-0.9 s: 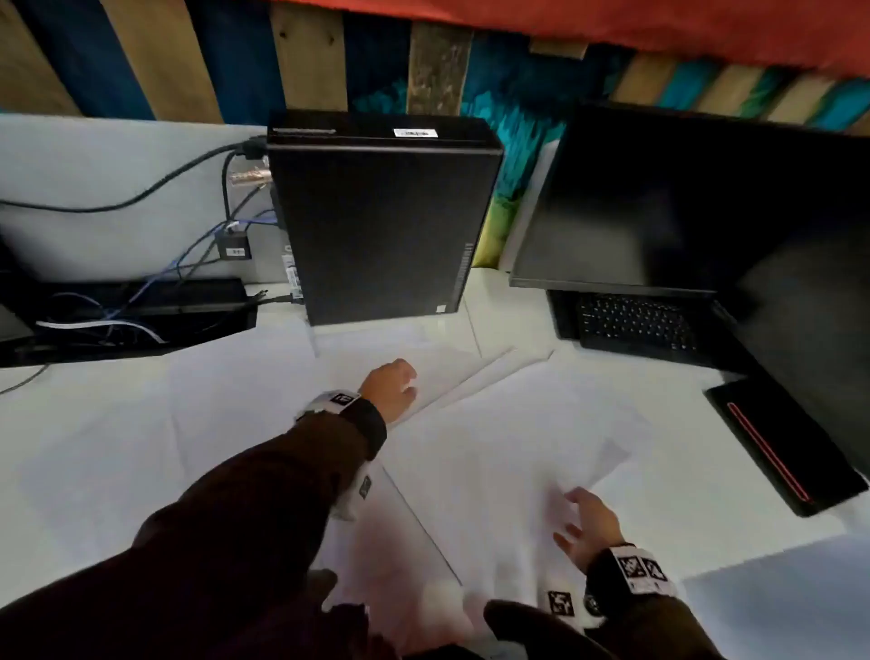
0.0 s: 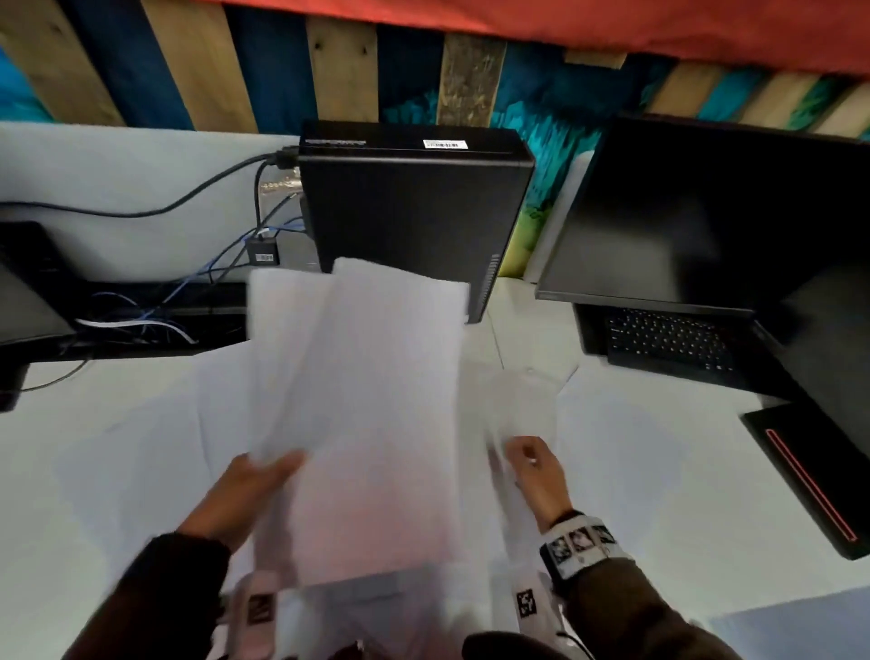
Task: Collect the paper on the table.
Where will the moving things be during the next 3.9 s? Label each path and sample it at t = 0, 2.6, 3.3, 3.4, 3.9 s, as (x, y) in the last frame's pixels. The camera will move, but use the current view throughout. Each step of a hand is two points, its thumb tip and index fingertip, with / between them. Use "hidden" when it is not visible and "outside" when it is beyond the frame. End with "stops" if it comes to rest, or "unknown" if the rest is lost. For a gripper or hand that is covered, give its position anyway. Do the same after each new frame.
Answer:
stack of white paper: (367, 422) outside (332, 438) (377, 436) (472, 408)
white paper sheet: (224, 401) (194, 472) hidden hidden hidden
few white paper sheets: (129, 476) (129, 476) (129, 476) (129, 476) (215, 490)
left hand: (295, 460)/(301, 469) outside (277, 513)/(275, 480) (323, 509)/(327, 478) (241, 489)/(193, 485)
right hand: (497, 445)/(505, 449) (350, 442)/(348, 422) (420, 433)/(400, 445) (468, 412)/(431, 444) (500, 453)/(507, 443)

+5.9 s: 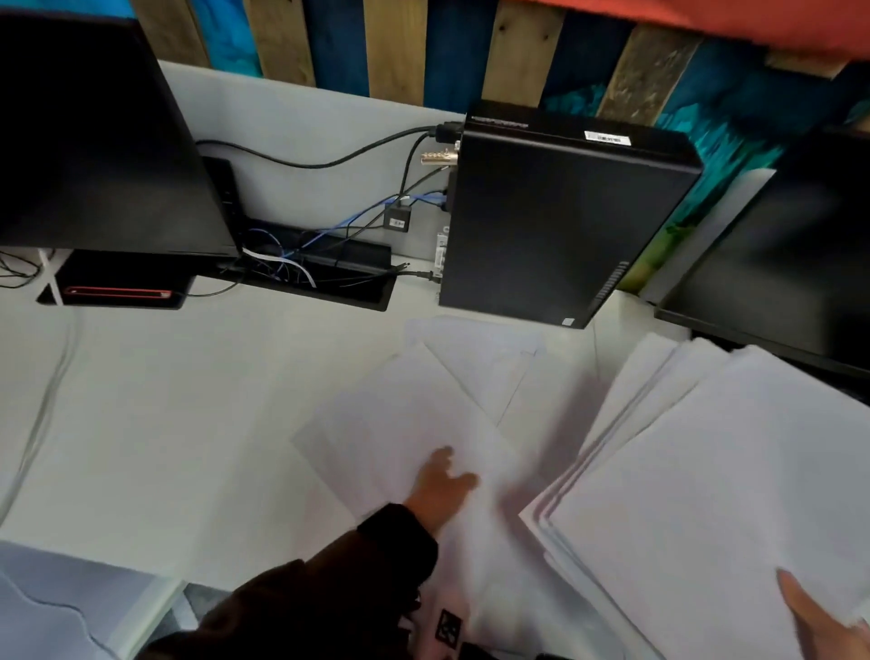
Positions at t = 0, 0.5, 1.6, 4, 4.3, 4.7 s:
stack of white paper: (657, 460) (698, 473) (850, 377) hidden (485, 413) (541, 437)
white paper sheet: (401, 442) (429, 445) (603, 445) hidden hidden hidden

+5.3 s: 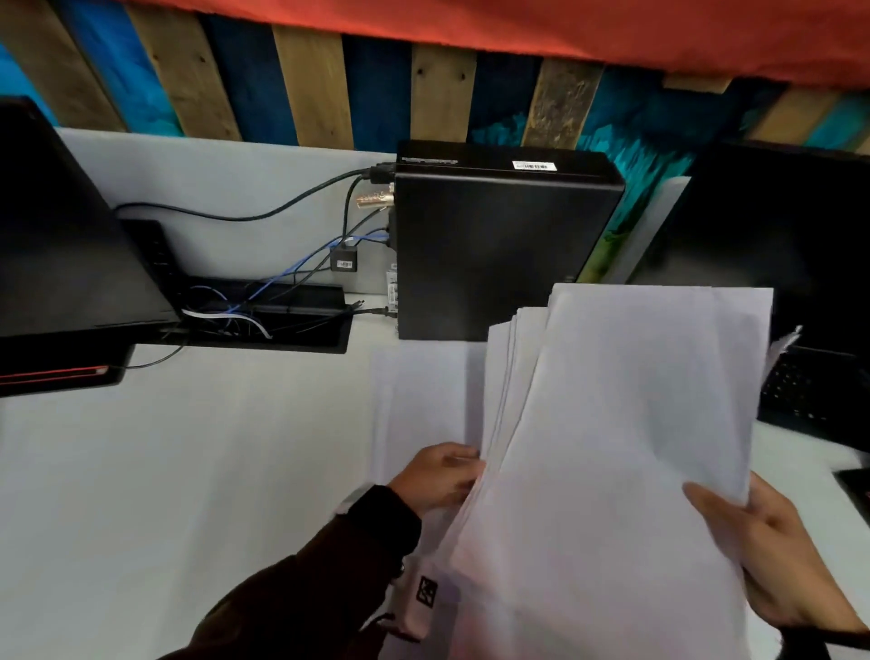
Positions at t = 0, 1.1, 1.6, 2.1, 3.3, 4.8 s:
stack of white paper: (618, 469) (752, 459) (730, 496) (711, 528) hidden hidden
white paper sheet: (428, 401) (394, 336) hidden hidden hidden hidden
left hand: (473, 464)/(464, 453) (303, 397)/(320, 353) unknown
right hand: (695, 493)/(682, 476) (822, 503)/(816, 478) unknown

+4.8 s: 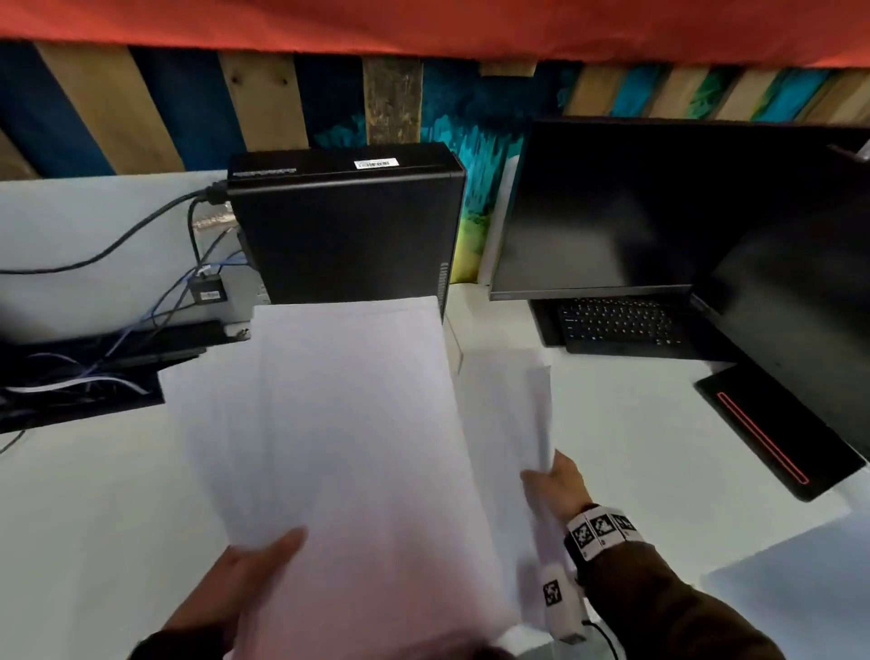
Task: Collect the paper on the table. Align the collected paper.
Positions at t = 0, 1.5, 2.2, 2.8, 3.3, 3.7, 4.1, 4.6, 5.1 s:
stack of white paper: hidden (331, 422) (339, 411) (337, 443) (333, 433) (315, 434) (321, 432) (323, 430) (332, 411)

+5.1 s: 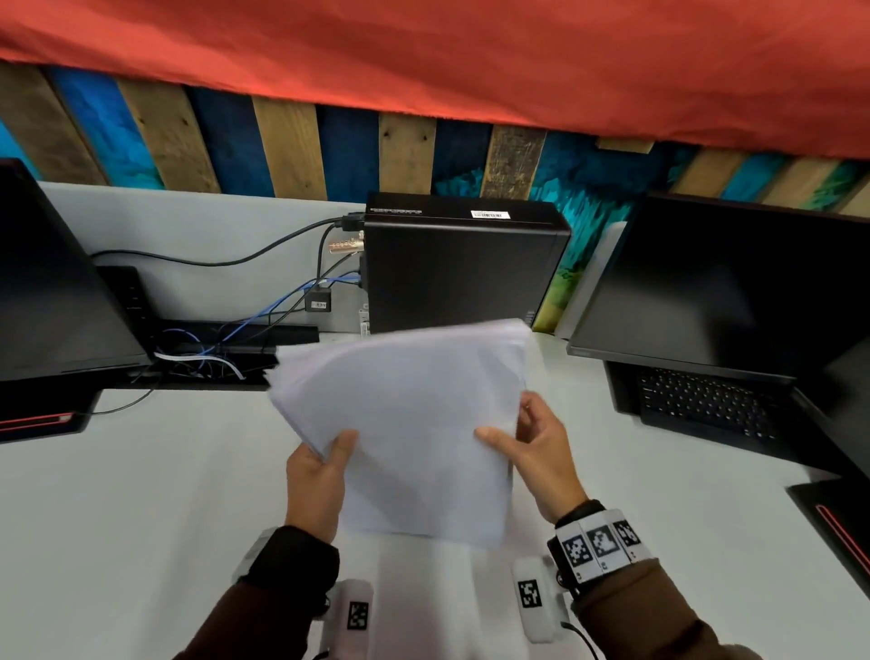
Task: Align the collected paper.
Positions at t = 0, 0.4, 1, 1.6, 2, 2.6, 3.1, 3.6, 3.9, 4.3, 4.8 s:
stack of white paper: (415, 429) (393, 359) (417, 580) (419, 473) (413, 458) (417, 477) (420, 474) (451, 478) (452, 460) (410, 508) (416, 415)
left hand: (351, 430)/(355, 423) (342, 412)/(357, 396) (328, 583)/(342, 566) (330, 496)/(317, 465) (310, 466)/(303, 445) (288, 429)/(294, 438) (285, 421)/(294, 430) (426, 486)/(401, 458) (423, 437)/(410, 443) (359, 473)/(359, 472) (355, 457)/(350, 437)
right hand: (478, 434)/(495, 403) (490, 467)/(489, 452) (520, 567)/(514, 550) (513, 493)/(515, 472) (526, 464)/(526, 443) (557, 432)/(547, 454) (527, 476)/(540, 442) (529, 462)/(531, 446) (499, 482)/(563, 457) (458, 503)/(450, 473) (482, 456)/(476, 440)

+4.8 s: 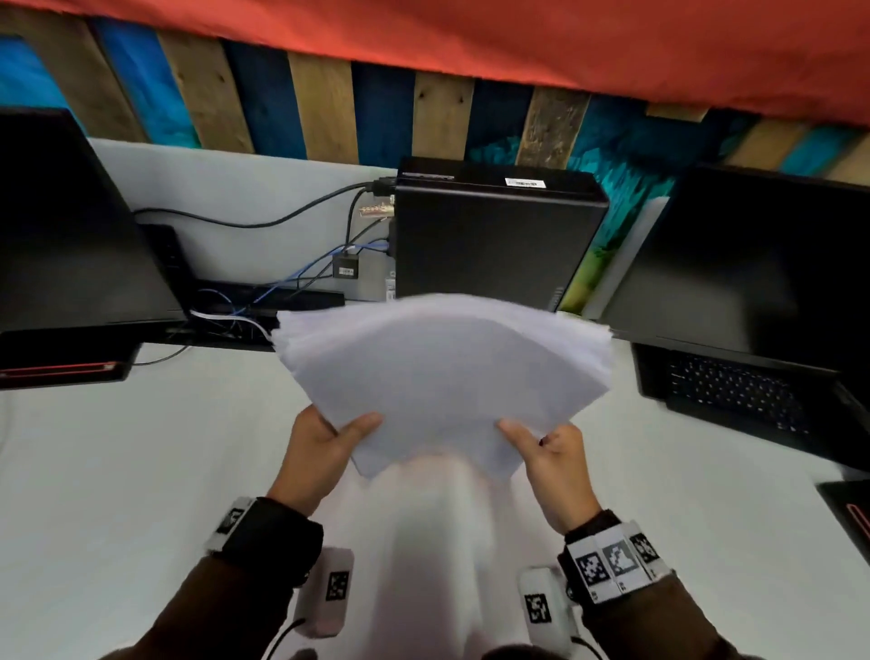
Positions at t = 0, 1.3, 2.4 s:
stack of white paper: (439, 381) (445, 397) (244, 450)
left hand: (378, 417)/(374, 397) (382, 381)/(360, 343) (167, 468)/(166, 458)
right hand: (503, 425)/(498, 409) (521, 380)/(529, 358) (295, 462)/(304, 462)

